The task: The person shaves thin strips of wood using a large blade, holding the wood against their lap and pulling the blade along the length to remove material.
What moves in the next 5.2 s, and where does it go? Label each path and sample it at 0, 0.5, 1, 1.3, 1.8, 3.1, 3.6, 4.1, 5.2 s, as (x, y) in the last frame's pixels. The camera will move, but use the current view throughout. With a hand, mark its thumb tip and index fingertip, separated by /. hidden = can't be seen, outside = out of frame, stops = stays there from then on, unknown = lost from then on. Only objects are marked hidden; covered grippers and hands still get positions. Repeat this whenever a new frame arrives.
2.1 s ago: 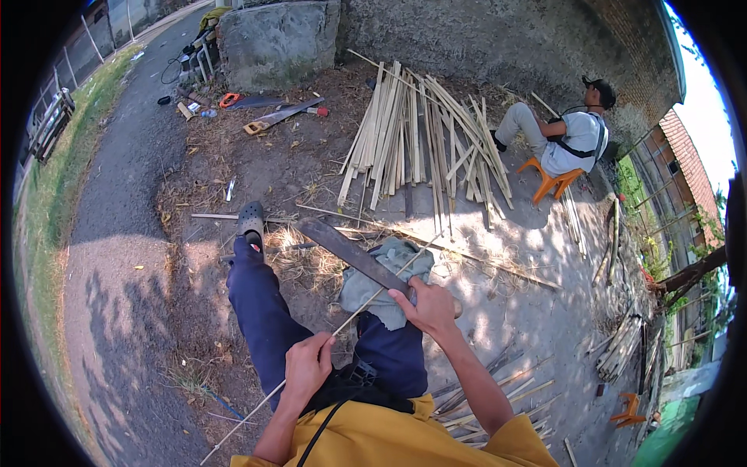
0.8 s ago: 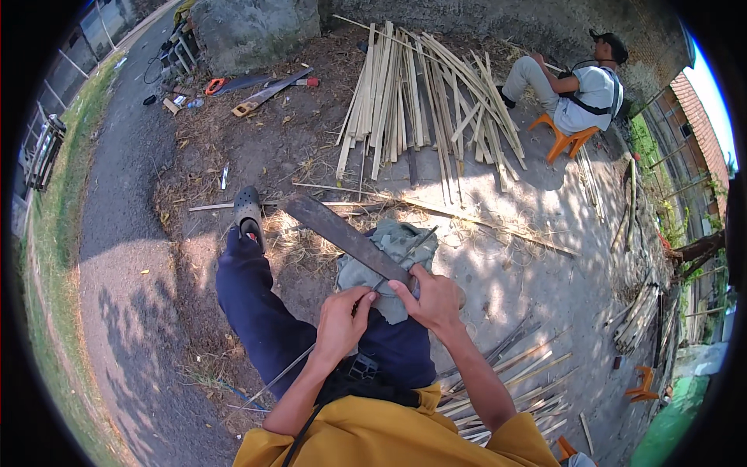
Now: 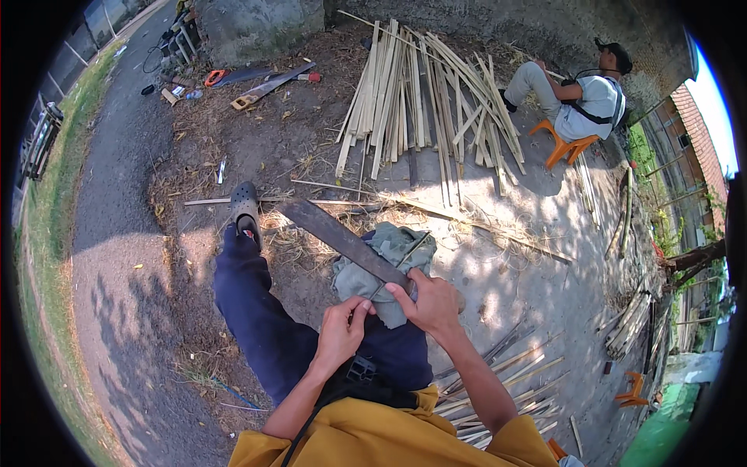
large dark machete: (361, 253) (359, 253) (362, 250) (365, 246) (399, 226) (367, 240) (354, 256) (353, 257) (374, 239)
long thin bamboo strip: (342, 326) (333, 342) (321, 352) (275, 373) (346, 308) (344, 322) (376, 289) (367, 296) (297, 380)
left hand: (367, 299)/(371, 306) (353, 316)/(357, 324) (338, 331)/(341, 342) (281, 362)/(287, 374) (376, 276)/(382, 287) (340, 333)/(336, 330) (379, 284)/(376, 286) (374, 289)/(370, 294) (291, 385)/(286, 392)
right hand: (388, 283)/(412, 281) (387, 284)/(412, 280) (388, 281)/(410, 279) (399, 287)/(416, 286) (424, 279)/(435, 283) (395, 276)/(414, 275) (387, 285)/(411, 277) (385, 285)/(408, 274) (401, 286)/(414, 282)

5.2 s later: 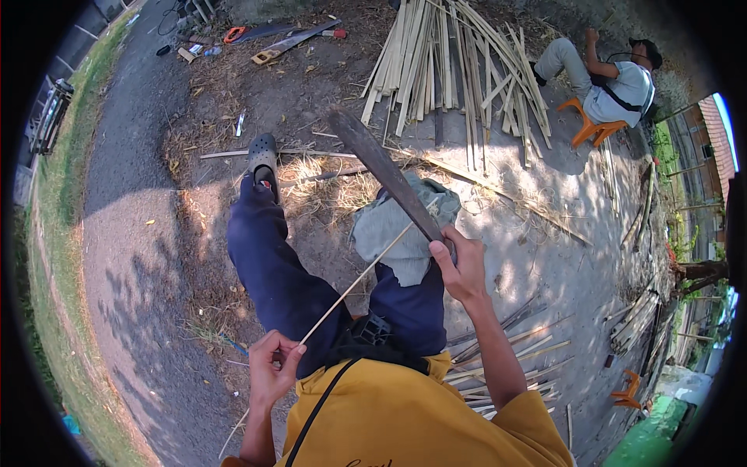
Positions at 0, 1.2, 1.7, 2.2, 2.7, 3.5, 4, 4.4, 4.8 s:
large dark machete: (399, 190) (371, 212) (368, 219) (376, 213) (377, 206) (380, 202) (501, 191) (420, 183) (379, 209)
long thin bamboo strip: (307, 337) (384, 257) (369, 271) (325, 333) (306, 342) (283, 337) (330, 263) (394, 239) (392, 238)
left hand: (301, 343)/(295, 350) (391, 254)/(383, 258) (373, 268)/(367, 274) (317, 342)/(311, 347) (305, 342)/(299, 347) (263, 355)/(257, 359) (310, 286)/(309, 290) (396, 237)/(404, 246) (397, 236)/(405, 245)
right hand: (425, 241)/(437, 240) (400, 242)/(426, 239) (391, 246)/(418, 241) (401, 242)/(425, 240) (403, 240)/(425, 239) (412, 239)/(430, 238) (500, 236)/(478, 249) (445, 235)/(455, 240) (408, 239)/(433, 232)

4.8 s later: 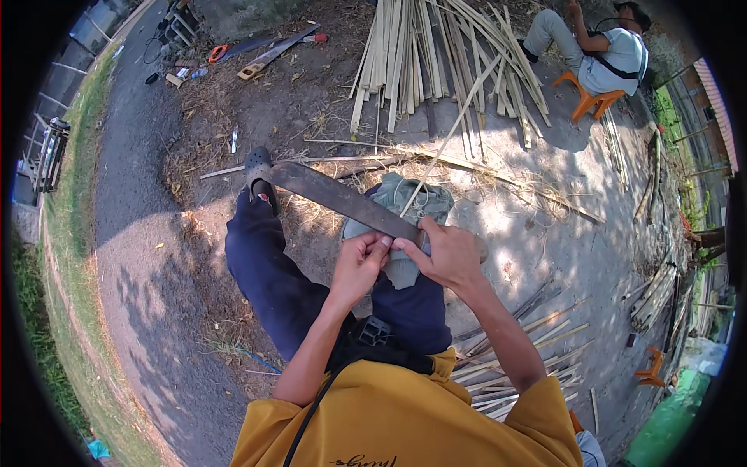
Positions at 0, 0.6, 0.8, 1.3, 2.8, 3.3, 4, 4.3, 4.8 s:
large dark machete: (366, 211) (362, 219) (363, 221) (366, 217) (470, 205) (452, 252) (451, 265) stops
long thin bamboo strip: (384, 239) (383, 244) (371, 269) (350, 310) (316, 254) (348, 226) (323, 215) (318, 217) (315, 216)
left hand: (389, 237)/(398, 245) (384, 240)/(391, 247) (386, 245)/(393, 254) (360, 293)/(368, 302) (288, 282)/(292, 287) (317, 250)/(319, 254) (298, 249)/(303, 253) (294, 252)/(300, 256) (292, 255)/(295, 258)
right hand: (397, 239)/(425, 229) (394, 244)/(422, 230) (393, 245)/(422, 232) (395, 240)/(422, 229) (468, 235)/(476, 238) (444, 275)/(460, 274) (457, 212)/(471, 197) (399, 226)/(407, 188) (409, 220)/(406, 205)

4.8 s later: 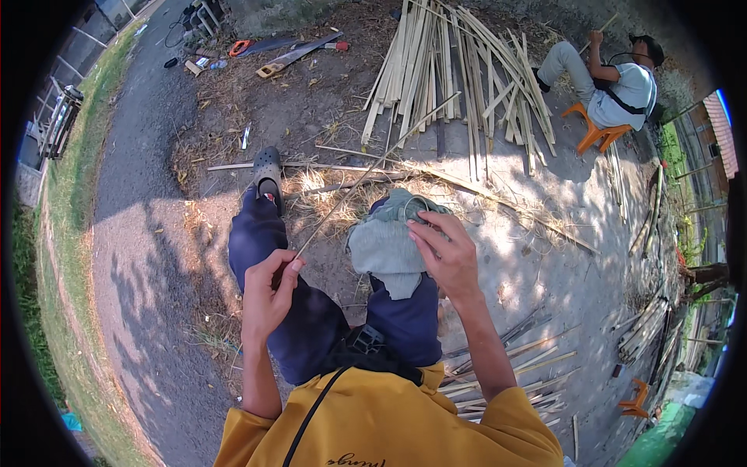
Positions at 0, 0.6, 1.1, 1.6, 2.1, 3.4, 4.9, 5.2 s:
long thin bamboo strip: (323, 222) (324, 227) (339, 219) (357, 226) (355, 231) (375, 204) (351, 216) (347, 234)
curly bamboo shavings: (413, 212) (450, 229) hidden hidden hidden hidden hidden hidden
left hand: (297, 258)/(299, 260) (299, 258)/(301, 261) (302, 258)/(303, 262) (326, 257)/(325, 258) (322, 259)/(319, 262) (387, 231)/(366, 218) (342, 235)/(323, 242) (337, 238)/(321, 248)
right hand: (413, 236)/(412, 221) (451, 230)/(454, 220) (506, 278)/(516, 274) (463, 218)/(462, 202) (444, 238)/(438, 227) (438, 239)/(443, 234) (373, 237)/(382, 199) (462, 234)/(481, 204)

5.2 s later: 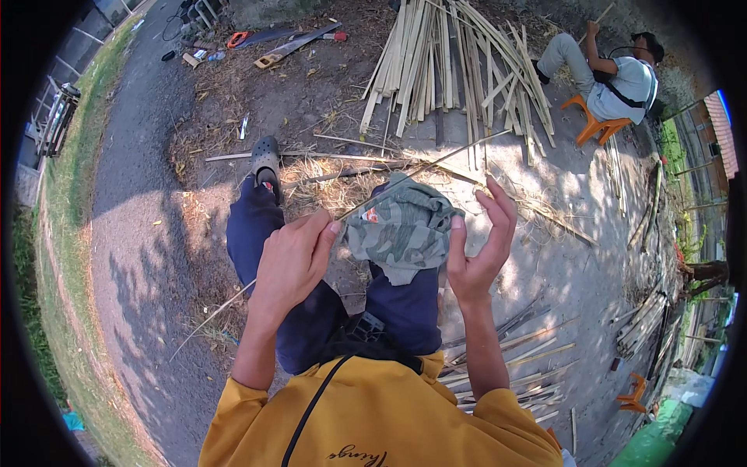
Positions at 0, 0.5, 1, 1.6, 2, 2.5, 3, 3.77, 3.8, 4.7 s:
long thin bamboo strip: (343, 217) (366, 231) (374, 213) (365, 183) (354, 179) (347, 161) (345, 125) (342, 137) (341, 135) (348, 194)
left hand: (334, 221)/(317, 232) (353, 246)/(345, 222) (241, 246)/(230, 223) (183, 229)/(178, 225) (174, 229)/(167, 228) (175, 230)/(170, 239) (180, 234)/(181, 237) (169, 241)/(176, 238) (168, 241)/(176, 234) (173, 263)/(177, 257)
right hand: (459, 217)/(477, 186) (492, 220)/(493, 212) (503, 220)/(503, 213) (525, 209)/(527, 206) (529, 210)/(532, 210) (538, 205)/(531, 202) (569, 201)/(542, 181) (553, 209)/(532, 194) (560, 208)/(534, 191) (548, 211)/(542, 203)

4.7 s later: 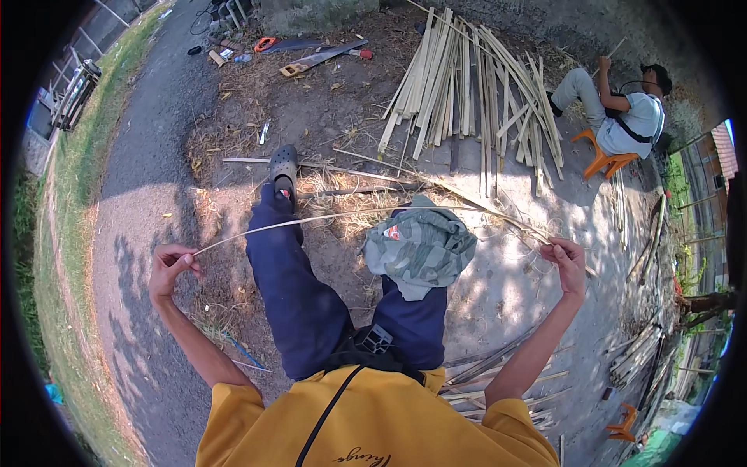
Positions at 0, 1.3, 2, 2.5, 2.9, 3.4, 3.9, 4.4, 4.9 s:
long thin bamboo strip: (373, 210) (378, 134) (374, 128) (376, 131) (377, 128) (376, 128) (369, 217) (375, 212) (378, 179)
left hand: (188, 255)/(192, 249) (182, 238)/(202, 224) (167, 241)/(201, 223) (194, 233)/(205, 220) (203, 228)/(205, 215) (200, 219)/(200, 209) (200, 232)/(179, 236) (233, 225)/(219, 223) (328, 193)/(315, 177)
right hand: (556, 242)/(550, 234) (588, 243)/(552, 207) (587, 246)/(546, 208) (550, 231)/(539, 209) (537, 223)/(533, 208) (542, 217)/(536, 206) (547, 232)/(554, 233) (529, 221)/(538, 224) (464, 184)/(479, 188)

